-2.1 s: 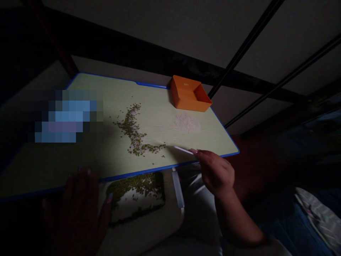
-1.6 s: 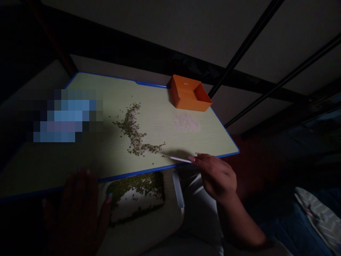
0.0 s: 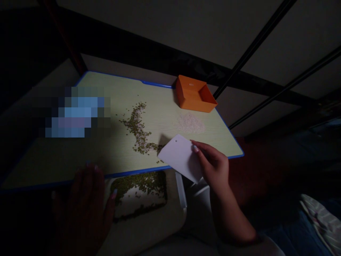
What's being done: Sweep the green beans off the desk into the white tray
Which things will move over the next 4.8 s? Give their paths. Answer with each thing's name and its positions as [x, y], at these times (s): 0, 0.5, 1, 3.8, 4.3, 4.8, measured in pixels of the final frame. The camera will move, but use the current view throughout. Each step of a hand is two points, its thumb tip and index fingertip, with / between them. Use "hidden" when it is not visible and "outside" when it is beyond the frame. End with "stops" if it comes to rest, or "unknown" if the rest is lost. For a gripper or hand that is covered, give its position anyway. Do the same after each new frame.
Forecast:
white plastic scraper: [181, 156] [171, 149] [171, 149] [182, 133] [187, 122] [145, 118]
right hand: [195, 150]/[191, 144] [182, 139]/[178, 136] [181, 139]/[177, 136] [193, 145]/[184, 137] [200, 133]/[191, 124] [164, 116]/[150, 115]

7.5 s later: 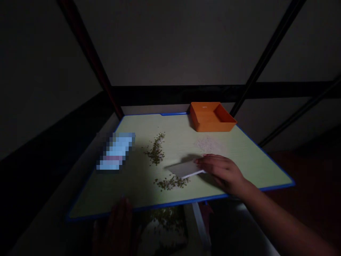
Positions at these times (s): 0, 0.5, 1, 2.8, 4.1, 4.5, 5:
white plastic scraper: [185, 169] [199, 154] [209, 163] [213, 240] [214, 212] [221, 212] [213, 150]
pile of green beans mixed with rice: [172, 183] [176, 177] stops
right hand: [208, 171]/[198, 171] [216, 156]/[206, 154] [228, 166]/[220, 168] [237, 230]/[229, 234] [235, 210]/[228, 217] [245, 211]/[235, 214] [216, 139]/[217, 142]

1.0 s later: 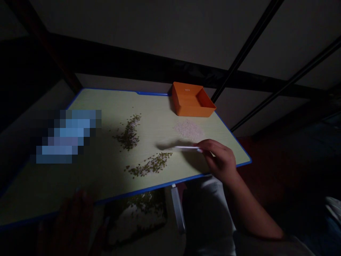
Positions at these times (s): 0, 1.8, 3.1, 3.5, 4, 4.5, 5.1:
white plastic scraper: [185, 149] [183, 220] [186, 194] [193, 193] [191, 136] [181, 140] [197, 143]
left hand: [99, 230]/[91, 202] [123, 212]/[112, 194] [134, 222]/[122, 199] [133, 221]/[120, 195] [132, 222]/[121, 195] [131, 223]/[122, 195] [131, 221]/[123, 192]
right hand: [204, 150]/[196, 153] [205, 208]/[198, 211] [205, 190]/[198, 196] [213, 190]/[205, 193] [195, 123]/[195, 127] [182, 127]/[184, 132] [199, 132]/[202, 135]

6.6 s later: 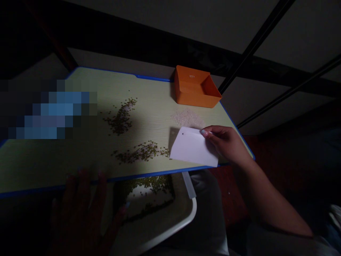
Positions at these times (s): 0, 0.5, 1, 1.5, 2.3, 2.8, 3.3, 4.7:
white plastic scraper: [193, 146] [191, 157] [194, 145] [191, 153] [190, 175] [190, 169] [190, 158] [195, 154]
right hand: [199, 132]/[200, 138] [198, 141]/[197, 147] [203, 130]/[203, 136] [198, 139]/[196, 145] [214, 196]/[198, 190] [212, 191]/[201, 183] [206, 176]/[198, 166] [217, 164]/[213, 156]

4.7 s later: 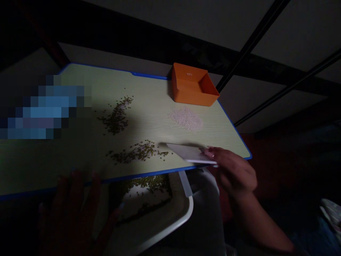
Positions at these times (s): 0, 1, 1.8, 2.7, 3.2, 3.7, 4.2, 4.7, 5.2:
white plastic scraper: [192, 154] [193, 148] [189, 163] [180, 166] [193, 148] [193, 153] [190, 158] [187, 165] [173, 198]
right hand: [214, 163]/[210, 155] [204, 135]/[201, 133] [202, 148]/[200, 144] [194, 151]/[190, 148] [205, 135]/[203, 135] [205, 141]/[202, 140] [203, 145]/[200, 143] [203, 152]/[199, 147] [195, 209]/[183, 203]

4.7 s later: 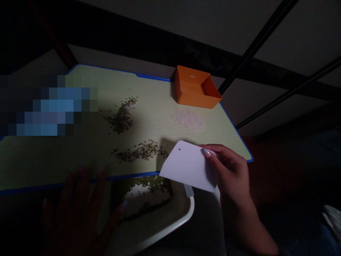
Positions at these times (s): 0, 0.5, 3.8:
white plastic scraper: [189, 165] [176, 197] [188, 169]
right hand: [205, 153]/[202, 148] [197, 208]/[186, 201] [209, 191]/[198, 186]

